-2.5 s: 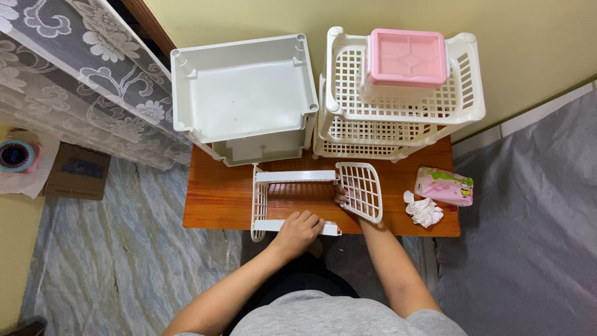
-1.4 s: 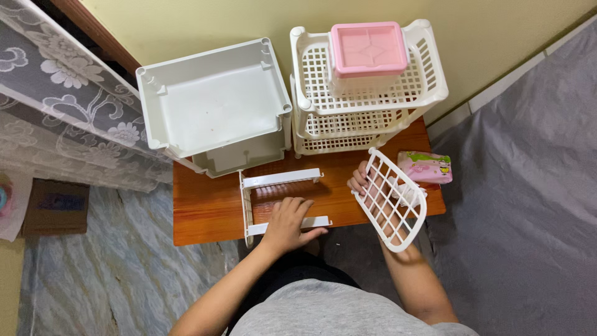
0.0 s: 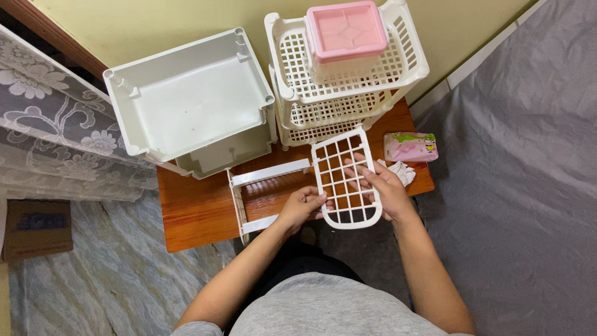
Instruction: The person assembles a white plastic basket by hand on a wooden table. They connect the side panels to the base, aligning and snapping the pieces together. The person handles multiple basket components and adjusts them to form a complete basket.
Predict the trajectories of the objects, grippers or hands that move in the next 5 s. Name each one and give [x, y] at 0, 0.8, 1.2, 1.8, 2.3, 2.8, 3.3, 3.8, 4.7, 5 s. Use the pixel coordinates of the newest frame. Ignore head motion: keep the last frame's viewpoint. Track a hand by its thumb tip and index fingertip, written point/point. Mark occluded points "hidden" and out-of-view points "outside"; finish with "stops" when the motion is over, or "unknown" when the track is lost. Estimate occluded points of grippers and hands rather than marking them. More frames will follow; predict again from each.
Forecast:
white plastic grid side panel: [346, 180] [337, 182] [332, 181] [326, 181] [324, 179] stops
partly assembled white plastic basket frame: [266, 198] [274, 195] [271, 198] [268, 199] [266, 205] [263, 211] stops
left hand: [324, 196]/[326, 194] [277, 173]/[273, 167] [269, 173]/[269, 169] [261, 171]/[262, 169] [256, 174]/[255, 174] [252, 175]/[251, 178] [251, 174]/[250, 175] [252, 174]/[252, 177] [255, 172]/[254, 175] [257, 172]/[255, 175]
right hand: [365, 170]/[355, 155] [340, 174]/[337, 164] [333, 174]/[329, 162] [324, 173]/[320, 162] [324, 175]/[319, 162] [322, 176]/[318, 162] [323, 173]/[319, 159] [320, 173]/[316, 158] [319, 171]/[320, 162] [318, 172]/[319, 164]

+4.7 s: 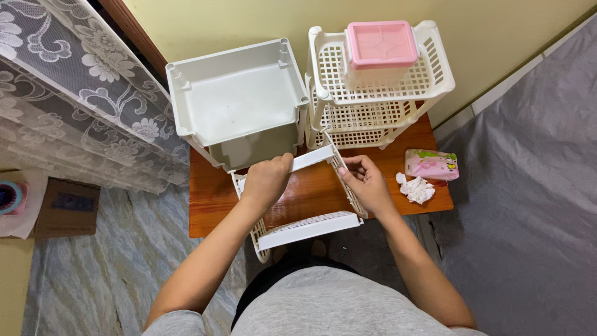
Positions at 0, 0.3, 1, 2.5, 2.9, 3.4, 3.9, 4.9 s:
white plastic grid side panel: [344, 176] [344, 176] [343, 176] [334, 177] [326, 178] [317, 180] [309, 180] [307, 187]
partly assembled white plastic basket frame: [291, 200] [291, 200] [291, 198] [296, 206] [298, 205] [297, 205] [302, 199] [308, 202]
left hand: [282, 166]/[282, 168] [285, 166]/[282, 168] [285, 165]/[282, 167] [280, 177]/[282, 166] [280, 183]/[275, 172] [269, 181]/[266, 171] [264, 167]/[262, 160] [279, 156]/[275, 149]
right hand: [342, 171]/[343, 163] [341, 172]/[342, 165] [340, 172]/[342, 166] [336, 183]/[340, 169] [324, 199]/[332, 188] [325, 194]/[336, 177] [330, 144]/[322, 129] [332, 156]/[328, 146]

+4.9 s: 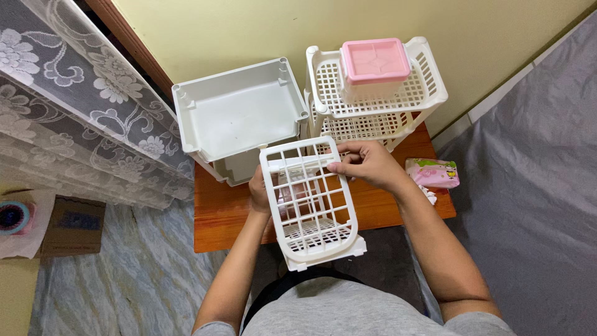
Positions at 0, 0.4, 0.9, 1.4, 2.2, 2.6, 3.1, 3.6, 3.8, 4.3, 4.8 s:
partly assembled white plastic basket frame: [311, 213] [311, 211] [309, 209] [311, 209] [309, 207] [309, 207] [309, 206] [308, 205] [308, 205] [310, 202] [312, 201]
left hand: [281, 169]/[277, 162] [282, 171]/[280, 166] [286, 178]/[287, 167] [289, 182]/[290, 170] [286, 181]/[285, 171] [288, 182]/[285, 167] [285, 179]/[283, 164] [284, 178]/[283, 165] [284, 178]/[283, 165] [285, 177]/[288, 170] [292, 177]/[291, 170]
right hand: [332, 167]/[328, 157] [334, 167]/[333, 158] [330, 174]/[331, 167] [330, 174]/[330, 166] [335, 172]/[330, 157] [333, 178]/[329, 163] [330, 175]/[330, 166] [328, 174]/[329, 168] [329, 173]/[331, 168] [338, 169]/[341, 163] [343, 176]/[333, 189]

